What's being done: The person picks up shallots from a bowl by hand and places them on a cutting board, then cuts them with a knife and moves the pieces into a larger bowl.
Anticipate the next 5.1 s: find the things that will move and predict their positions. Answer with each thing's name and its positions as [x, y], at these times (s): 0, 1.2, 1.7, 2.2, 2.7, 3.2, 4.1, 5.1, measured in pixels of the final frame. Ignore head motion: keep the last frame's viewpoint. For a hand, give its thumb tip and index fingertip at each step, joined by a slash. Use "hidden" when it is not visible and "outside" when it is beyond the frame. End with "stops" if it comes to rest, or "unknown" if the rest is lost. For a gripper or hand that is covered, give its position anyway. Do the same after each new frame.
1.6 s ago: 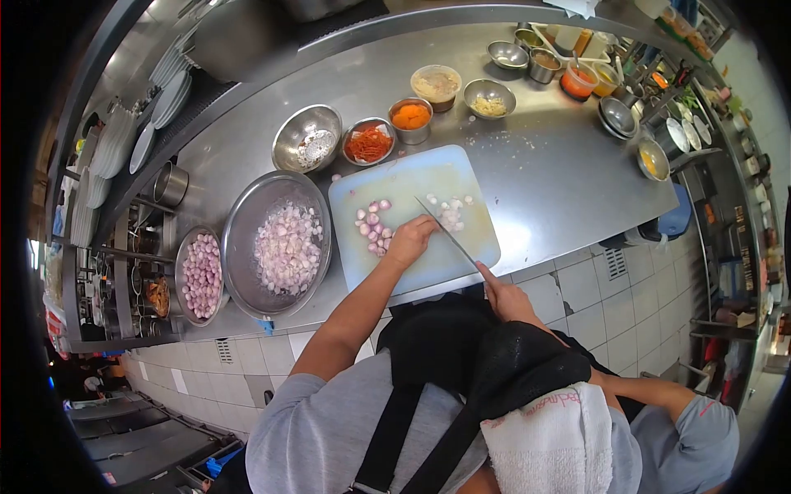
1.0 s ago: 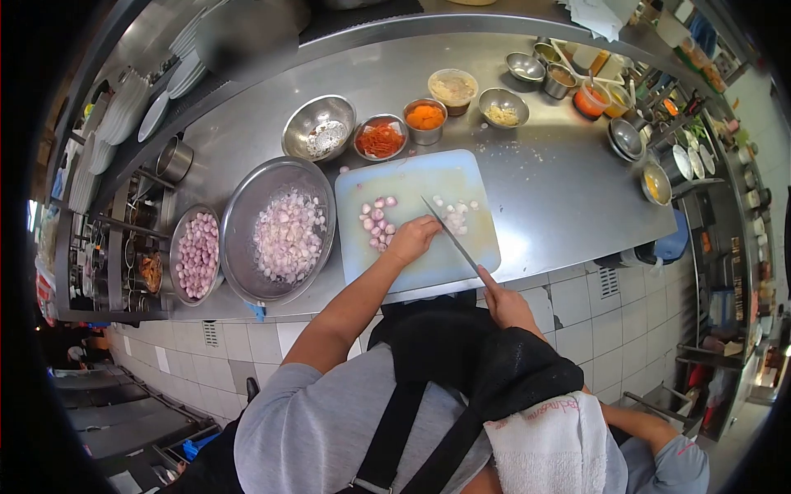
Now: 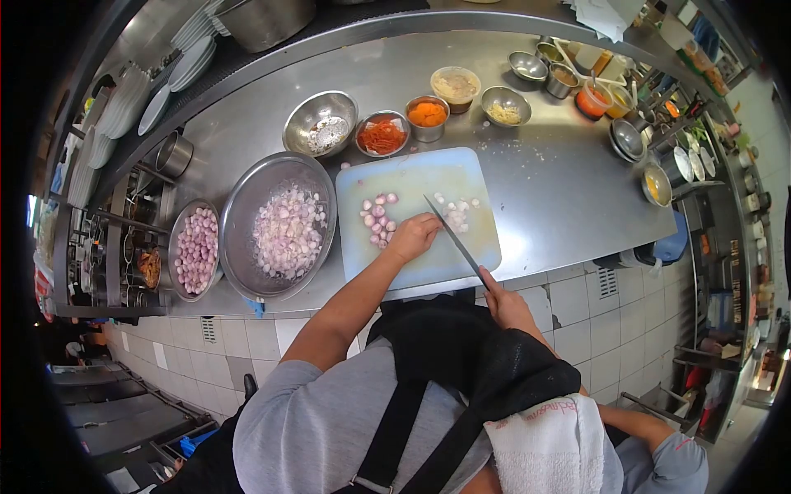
peeled shallot: hidden [408, 204] [437, 227] stops
left hand: [437, 226]/[440, 225] [406, 208]/[407, 194] [433, 233]/[437, 227] [435, 231]/[438, 229] [436, 230]/[438, 229] [436, 227]/[439, 222] [434, 228]/[438, 226] [432, 229]/[435, 227]

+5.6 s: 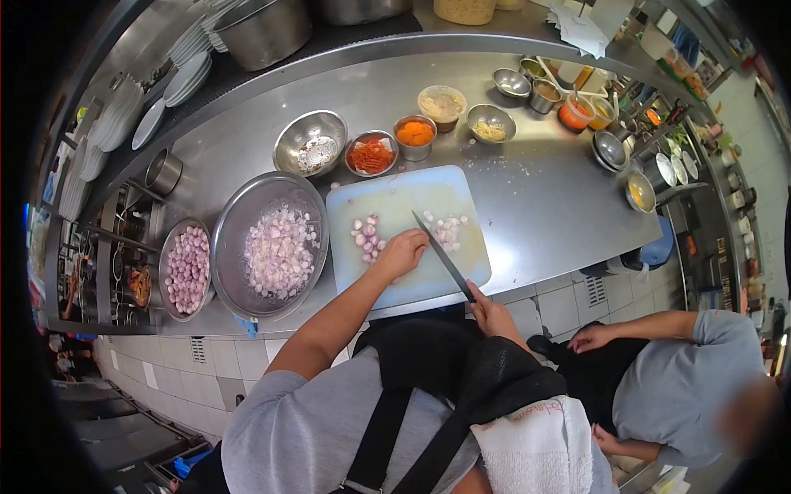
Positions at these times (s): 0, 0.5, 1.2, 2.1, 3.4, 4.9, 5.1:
left hand: [425, 243]/[426, 240] [427, 244]/[429, 239] [423, 243]/[426, 239] [422, 243]/[424, 240] [417, 236]/[423, 224] [419, 244]/[425, 242] [421, 245]/[427, 241]

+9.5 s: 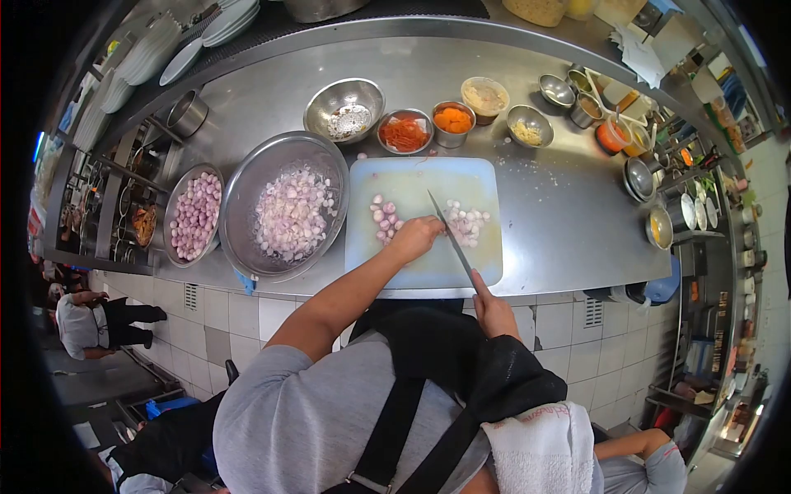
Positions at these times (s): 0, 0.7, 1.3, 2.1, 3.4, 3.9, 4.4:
peeled shallot: hidden hidden hidden hidden hidden [417, 199] [451, 273]
left hand: [438, 229]/[440, 227] [439, 230]/[440, 227] [438, 230]/[440, 227] [438, 229]/[440, 227] [403, 199]/[405, 192] [414, 200]/[416, 192] [445, 252]/[453, 241]
right hand: [474, 297]/[474, 268] [478, 299]/[477, 273] [486, 313]/[485, 283] [485, 312]/[486, 283] [484, 292]/[485, 264] [480, 297]/[481, 272] [468, 294]/[473, 268]

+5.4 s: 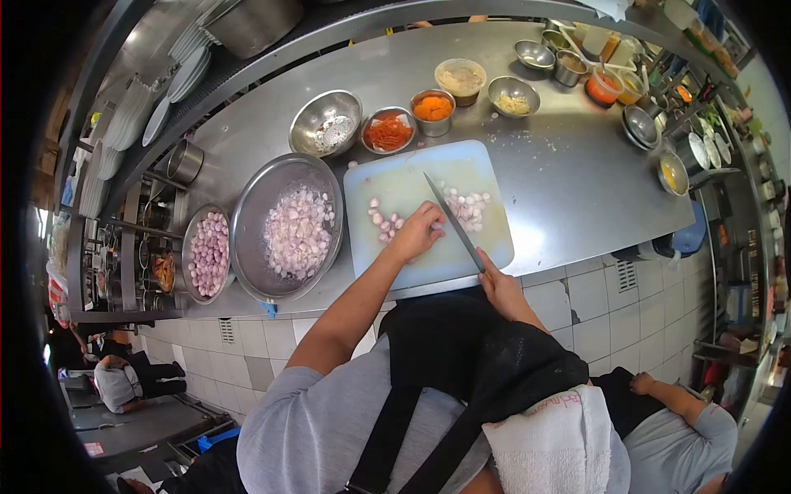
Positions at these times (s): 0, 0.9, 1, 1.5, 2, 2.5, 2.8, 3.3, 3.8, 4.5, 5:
left hand: [443, 236]/[441, 220] [439, 223]/[443, 218] [438, 221]/[443, 218] [433, 221]/[440, 219] [442, 223]/[448, 215] [436, 224]/[443, 218] [440, 221]/[442, 218] stops

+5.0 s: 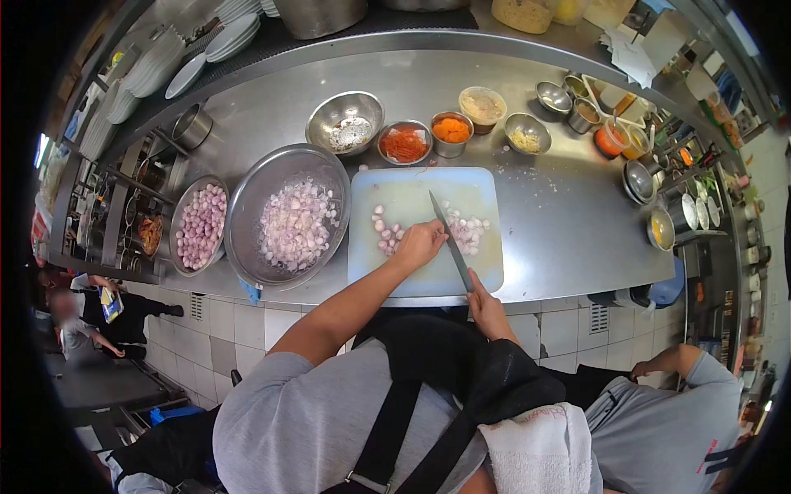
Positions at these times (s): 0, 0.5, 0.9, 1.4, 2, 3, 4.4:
large kitchen knife: [454, 246] [452, 247] [451, 247] [451, 250] [453, 253] [452, 251] [457, 265]
right hand: [469, 292]/[472, 266] [470, 294]/[471, 267] [473, 296]/[472, 267] [471, 296]/[470, 269] [475, 302]/[473, 273] [475, 301]/[475, 272] [479, 313]/[480, 286]

